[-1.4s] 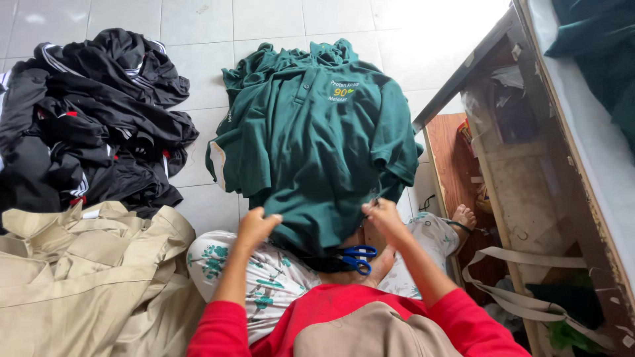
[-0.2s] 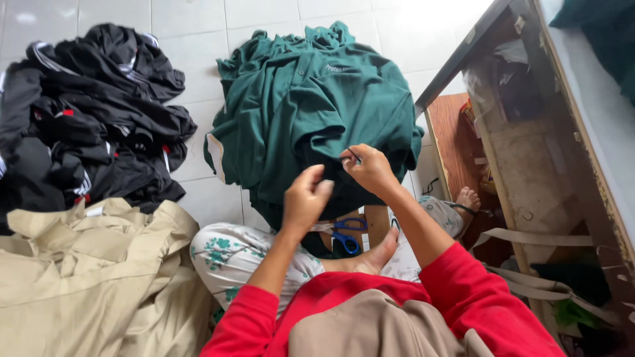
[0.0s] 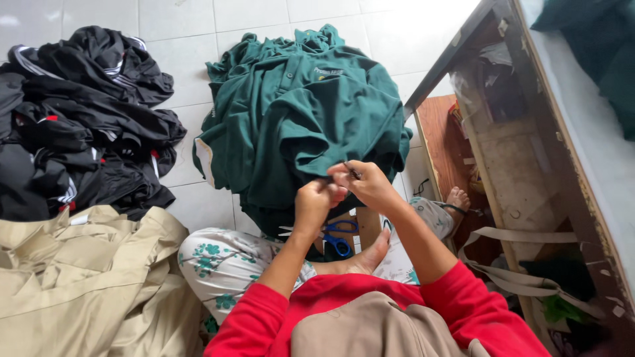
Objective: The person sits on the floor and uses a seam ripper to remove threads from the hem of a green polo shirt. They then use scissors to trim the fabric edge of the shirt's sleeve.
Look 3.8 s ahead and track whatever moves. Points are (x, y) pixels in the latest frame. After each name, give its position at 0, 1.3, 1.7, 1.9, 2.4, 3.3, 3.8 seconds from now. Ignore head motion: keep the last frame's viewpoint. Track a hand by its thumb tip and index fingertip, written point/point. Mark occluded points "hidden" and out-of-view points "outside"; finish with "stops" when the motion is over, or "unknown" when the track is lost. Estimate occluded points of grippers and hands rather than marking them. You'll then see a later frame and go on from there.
green polo shirt: (306, 124) (311, 133) (309, 133) (306, 134) (305, 133) (292, 134) (292, 134)
small black thread snips: (351, 172) (396, 219) (349, 214) (354, 196) (350, 211) (344, 183) hidden
left hand: (340, 184)/(342, 182) (359, 227)/(360, 219) (308, 203)/(310, 200) (311, 208)/(313, 204) (327, 211)/(330, 211) (319, 198)/(322, 197) (313, 198)/(314, 200)
right hand: (335, 178)/(331, 174) (373, 228)/(370, 231) (357, 222)/(348, 205) (356, 205)/(354, 181) (337, 207)/(335, 204) (332, 192)/(331, 199) (331, 236)/(322, 242)

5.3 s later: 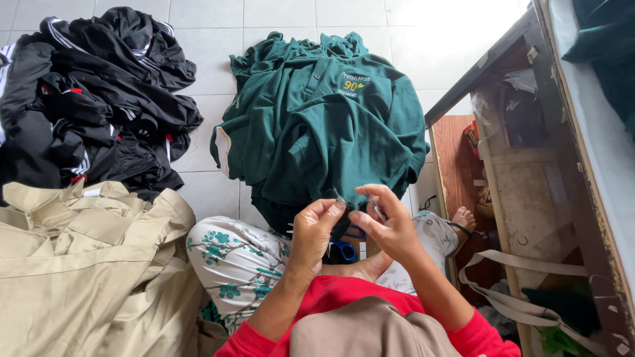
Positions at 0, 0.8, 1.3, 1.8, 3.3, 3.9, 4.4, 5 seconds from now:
small black thread snips: (377, 209) (353, 205) (350, 200) (351, 202) (370, 208) (349, 281) (358, 217) (358, 225)
left hand: (340, 202)/(342, 202) (331, 193)/(334, 195) (335, 194)/(338, 195) (330, 193)/(331, 194) (338, 202)/(344, 201) (328, 196)/(335, 197) (338, 206)/(347, 203) (344, 223)/(349, 220)
right hand: (354, 214)/(359, 191) (354, 216)/(358, 203) (352, 209)/(354, 201) (353, 213)/(357, 202) (352, 200)/(350, 200) (344, 294)/(353, 285) (360, 224)/(354, 220) (365, 231)/(361, 222)

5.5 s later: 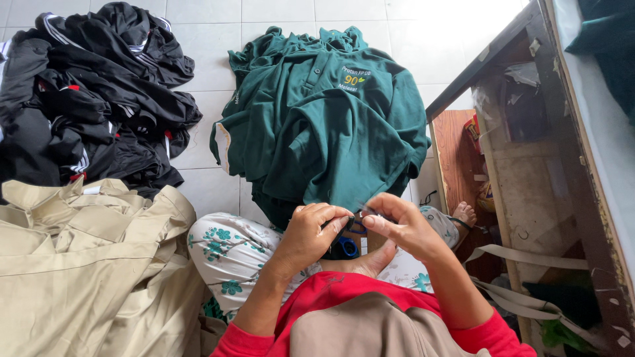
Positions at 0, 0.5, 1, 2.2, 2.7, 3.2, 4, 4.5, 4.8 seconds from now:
small black thread snips: (367, 212) (365, 277) (357, 204) (353, 205) (355, 199) (365, 207) (384, 186) (363, 207) (360, 209)
left hand: (347, 219)/(350, 216) (329, 200)/(333, 200) (330, 197)/(335, 194) (326, 197)/(330, 192) (333, 198)/(336, 192) (327, 198)/(330, 192) (343, 205)/(342, 204) (338, 201)/(340, 196) (340, 202)/(340, 199)
right hand: (360, 219)/(357, 211) (357, 292)/(357, 289) (357, 213)/(357, 204) (355, 210)/(353, 208) (345, 201)/(347, 197) (344, 205)/(345, 196) (368, 195)/(365, 201) (355, 214)/(355, 209) (356, 216)/(356, 212)

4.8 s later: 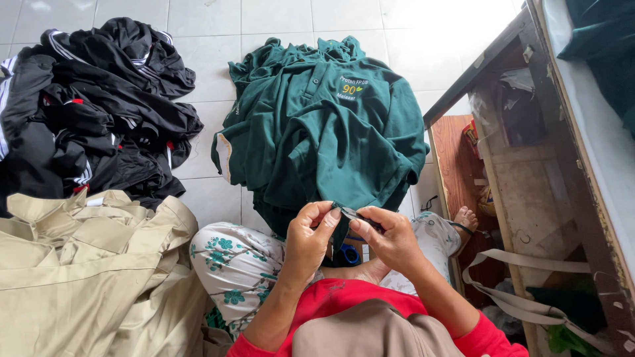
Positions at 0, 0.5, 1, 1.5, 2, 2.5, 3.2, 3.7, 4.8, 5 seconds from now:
small black thread snips: (358, 216) (357, 216) (357, 215) (367, 214) (356, 248) (355, 216) (374, 195) (449, 168) (385, 186) (384, 184)
left hand: (338, 210)/(339, 207) (340, 212)/(339, 208) (343, 217)/(342, 211) (343, 218)/(346, 212) (330, 210)/(333, 205) (333, 211)/(335, 204) (357, 220)/(345, 208) (329, 191)/(324, 186) (306, 229)/(307, 220) (327, 228)/(329, 219)
right hand: (354, 224)/(354, 220) (357, 220)/(354, 222) (354, 222)/(354, 221) (351, 214)/(352, 210) (350, 260)/(343, 244) (357, 224)/(361, 213) (357, 204)/(359, 209) (435, 179)/(434, 188) (371, 185)/(386, 174) (376, 184)/(383, 173)

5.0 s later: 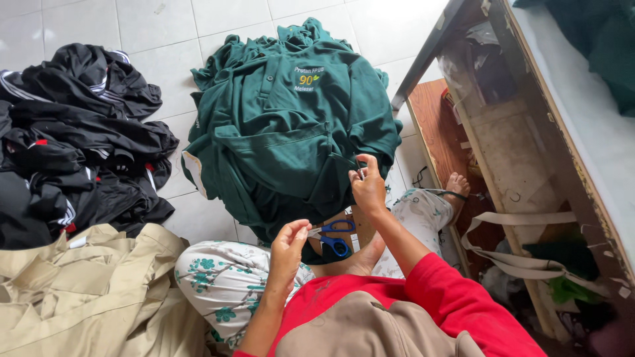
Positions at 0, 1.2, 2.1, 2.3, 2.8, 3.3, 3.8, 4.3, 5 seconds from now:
green polo shirt: (294, 131) (300, 138) (313, 149) (313, 152) (297, 159) (310, 156) (297, 157) (265, 136) (274, 151)
small black thread snips: (359, 172) (346, 185) (366, 186) (368, 183) (358, 183) (341, 188) (323, 193) (305, 198) (323, 211)
blue-handled scissors: (328, 235) (328, 235) (328, 235) (328, 235) (334, 238) (340, 241) (346, 243) (323, 241) (323, 241)
left hand: (306, 230)/(308, 220) (319, 218)/(306, 206) (306, 212)/(302, 204) (307, 207)/(303, 198) (299, 211)/(294, 200) (301, 217)/(295, 206) (300, 231)/(293, 216) (283, 237)/(277, 220) (290, 249)/(287, 246)
right hand: (351, 174)/(357, 161) (325, 194)/(329, 198) (347, 191)/(351, 196) (349, 189)/(355, 192) (339, 194)/(344, 192) (304, 238)/(305, 226) (359, 236)/(364, 233) (291, 215)/(294, 213) (309, 222)/(309, 225)

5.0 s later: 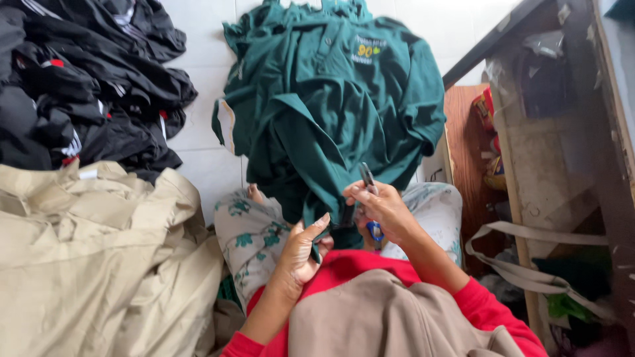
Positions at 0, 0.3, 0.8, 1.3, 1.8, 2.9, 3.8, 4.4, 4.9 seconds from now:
green polo shirt: (332, 109) (340, 107) (342, 107) (344, 106) (348, 104) (344, 107) stops
small black thread snips: (369, 180) (362, 201) (371, 183) (356, 215) (352, 219) (378, 197) (367, 223) (345, 204) (348, 208)
left hand: (331, 213)/(324, 209) (344, 214)/(327, 199) (331, 204)/(322, 199) (346, 211)/(326, 195) (350, 214)/(330, 198) (316, 211)/(309, 214) (328, 196)/(314, 186) (320, 203)/(321, 201) (333, 207)/(335, 208)
right hand: (353, 189)/(350, 193) (344, 218)/(346, 212) (360, 192)/(358, 201) (363, 221)/(358, 220) (356, 223)/(351, 224) (356, 211)/(359, 190) (359, 238)/(372, 245) (353, 210)/(349, 202) (343, 214)/(347, 208)

